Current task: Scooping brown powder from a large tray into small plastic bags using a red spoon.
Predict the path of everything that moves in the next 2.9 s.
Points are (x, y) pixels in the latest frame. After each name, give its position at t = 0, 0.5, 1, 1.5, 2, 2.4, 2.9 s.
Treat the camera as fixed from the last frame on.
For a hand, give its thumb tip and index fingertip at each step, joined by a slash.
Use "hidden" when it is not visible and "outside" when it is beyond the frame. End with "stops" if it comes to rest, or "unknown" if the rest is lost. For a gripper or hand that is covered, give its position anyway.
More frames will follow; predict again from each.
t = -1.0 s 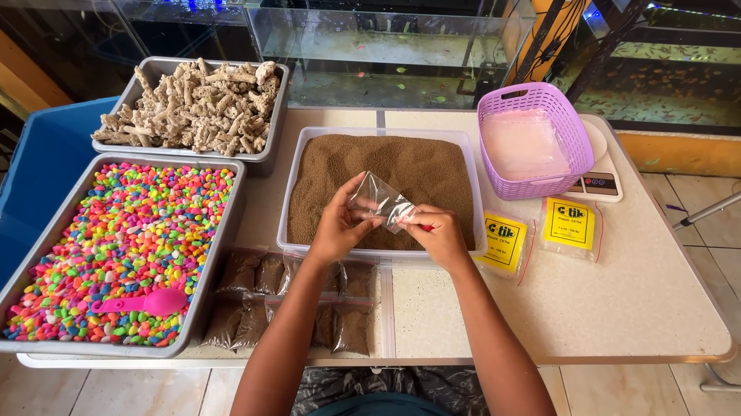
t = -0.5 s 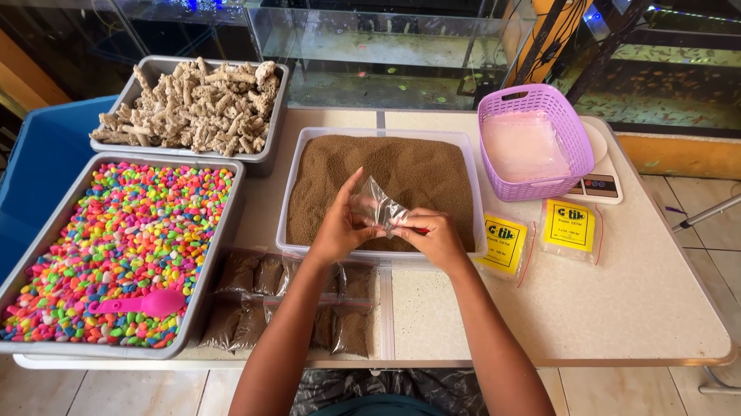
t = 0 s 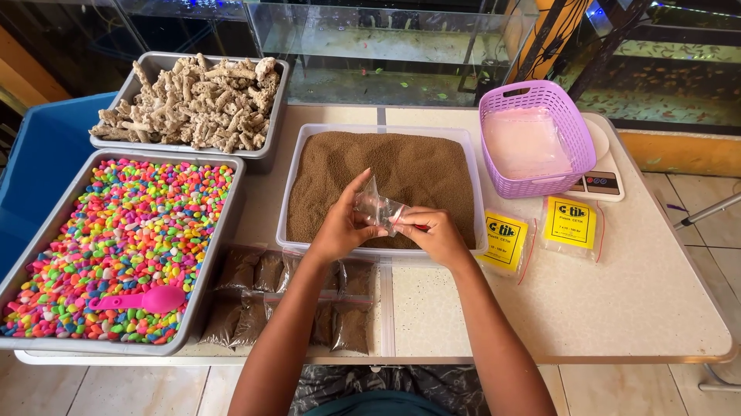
small clear plastic bag: (379, 207) (386, 200) (391, 221) (358, 211) stops
left hand: (381, 236)/(363, 169) (381, 226)/(353, 166) (399, 248)/(405, 204) (373, 231)/(363, 194) (373, 237)/(364, 204) (373, 237)/(363, 200) (374, 230)/(362, 193)
right hand: (394, 228)/(389, 224) (404, 227)/(400, 214) (400, 231)/(390, 216) (403, 224)/(397, 213) (400, 232)/(393, 220) (433, 221)/(432, 214) (434, 232)/(442, 231)

